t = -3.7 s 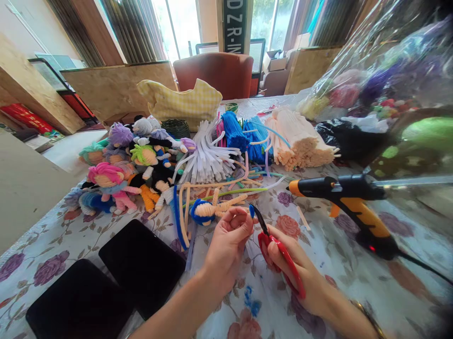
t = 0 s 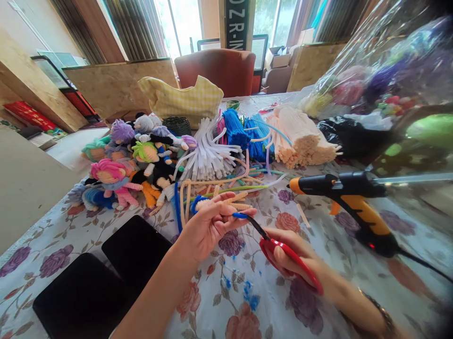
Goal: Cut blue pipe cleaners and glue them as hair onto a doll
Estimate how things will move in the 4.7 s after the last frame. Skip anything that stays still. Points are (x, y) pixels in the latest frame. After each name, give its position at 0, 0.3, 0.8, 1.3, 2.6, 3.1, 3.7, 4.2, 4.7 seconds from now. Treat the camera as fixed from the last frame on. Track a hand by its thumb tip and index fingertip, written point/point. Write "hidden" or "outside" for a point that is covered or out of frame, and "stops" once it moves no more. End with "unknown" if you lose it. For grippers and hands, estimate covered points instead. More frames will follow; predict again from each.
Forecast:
red-handled scissors: (280, 249) (279, 248) (281, 253) (281, 258) (280, 261) (279, 260) (277, 253) (284, 256) (286, 265)
short blue pipe cleaner piece: (240, 216) (240, 215) (230, 222) (234, 227) (233, 231) (232, 229) (232, 221) (229, 221) (230, 237)
left hand: (233, 211)/(230, 193) (234, 210)/(230, 194) (227, 217)/(227, 188) (232, 221)/(233, 193) (229, 225)/(232, 193) (230, 223)/(231, 191) (229, 216)/(229, 188) (226, 213)/(229, 189) (228, 230)/(237, 201)
right hand: (271, 248)/(282, 257) (272, 246)/(280, 258) (277, 254)/(282, 264) (270, 259)/(282, 266) (267, 263)/(281, 269) (267, 264)/(277, 271) (267, 252)/(276, 264) (268, 259)/(288, 261) (265, 276)/(293, 266)

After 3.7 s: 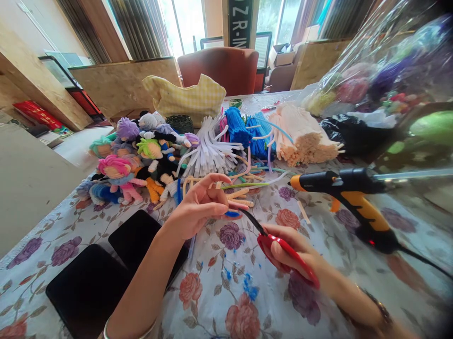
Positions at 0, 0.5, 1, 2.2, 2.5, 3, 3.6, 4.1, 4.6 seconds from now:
red-handled scissors: (276, 245) (282, 248) (284, 257) (277, 238) (273, 238) (272, 240) (272, 240) (272, 237) (282, 230)
short blue pipe cleaner piece: (232, 214) (230, 214) (230, 229) (240, 200) (243, 202) stops
left hand: (230, 209)/(230, 183) (227, 207)/(230, 184) (229, 223)/(238, 195) (233, 196)/(230, 180) (239, 198)/(237, 183) (240, 199)/(236, 184) (240, 197)/(236, 183) (238, 197)/(234, 182) (241, 196)/(237, 186)
right hand: (266, 243)/(275, 256) (267, 250)/(286, 254) (264, 266)/(292, 258) (267, 230)/(278, 250) (262, 231)/(272, 255) (263, 234)/(271, 255) (262, 234)/(269, 255) (262, 227)/(267, 253) (265, 221)/(280, 236)

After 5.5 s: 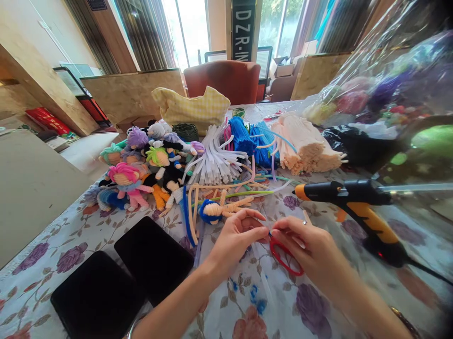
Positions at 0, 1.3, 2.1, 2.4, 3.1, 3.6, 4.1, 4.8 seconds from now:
red-handled scissors: (282, 253) (282, 253) (278, 238) (278, 242) (282, 239) (278, 242) stops
short blue pipe cleaner piece: (270, 234) (270, 222) (254, 209) (249, 206) (245, 201) (251, 204) (255, 207) (255, 207)
left hand: (275, 227)/(266, 220) (274, 223)/(271, 220) (255, 210)/(259, 205) (245, 206)/(246, 206) (239, 201)/(242, 199) (246, 205)/(245, 204) (247, 208)/(248, 207) (247, 208)/(248, 208)
right hand: (273, 230)/(272, 239) (273, 229)/(271, 234) (273, 242)/(277, 238) (280, 246)/(281, 244) (264, 234)/(272, 246) (265, 232)/(268, 246) (266, 232)/(270, 247) (262, 232)/(270, 248)

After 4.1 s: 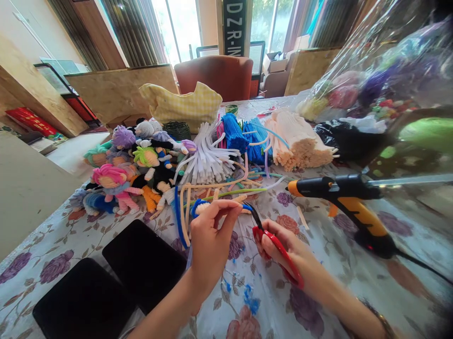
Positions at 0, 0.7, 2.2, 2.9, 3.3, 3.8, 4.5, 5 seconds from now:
short blue pipe cleaner piece: (246, 206) (246, 207) (237, 203) stops
left hand: (238, 208)/(239, 207) (239, 208)/(240, 208) (228, 201)/(230, 203) (229, 201)/(232, 204) stops
right hand: (257, 233)/(262, 247) (253, 233)/(263, 248) (249, 245)/(265, 248) stops

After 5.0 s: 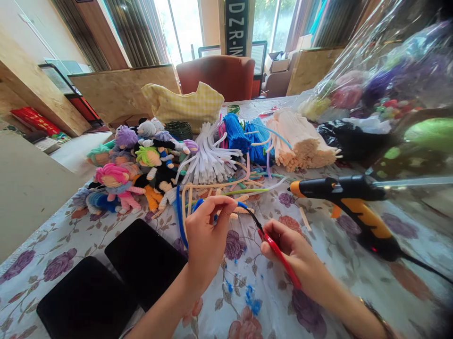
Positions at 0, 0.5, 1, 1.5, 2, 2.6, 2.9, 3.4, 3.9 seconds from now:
red-handled scissors: (273, 245) (273, 245) (272, 246) (273, 246) (272, 248) (280, 239) (283, 259) stops
short blue pipe cleaner piece: (242, 204) (243, 205) (245, 206) (244, 206) (239, 204) (265, 226) (271, 229) stops
left hand: (234, 202)/(236, 204) (235, 203)/(236, 206) (236, 205)/(239, 207) (235, 204)/(237, 205) (233, 202)/(234, 205) (260, 226)/(262, 227) (265, 236)/(273, 240) (268, 238)/(272, 235) (268, 235)/(269, 241)
right hand: (252, 242)/(269, 249) (253, 241)/(270, 250) (252, 244)/(272, 251) (253, 244)/(271, 248) (253, 240)/(273, 249) (282, 235)/(281, 233) (269, 223)/(274, 245) (270, 223)/(270, 232) (268, 223)/(269, 232)

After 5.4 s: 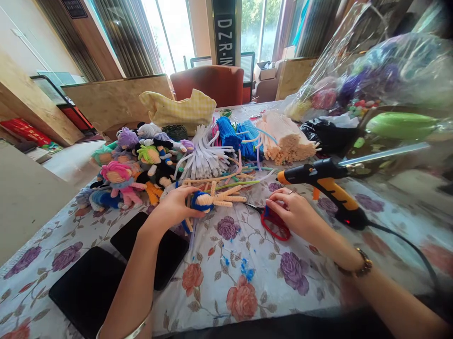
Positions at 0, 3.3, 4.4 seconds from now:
blue-haired pipe cleaner doll: (210, 201) (219, 173) (219, 172)
black and orange glue gun: (323, 181) hidden (292, 194)
left hand: (208, 214)/(205, 195) (223, 194)/(217, 177) (221, 193)/(215, 174)

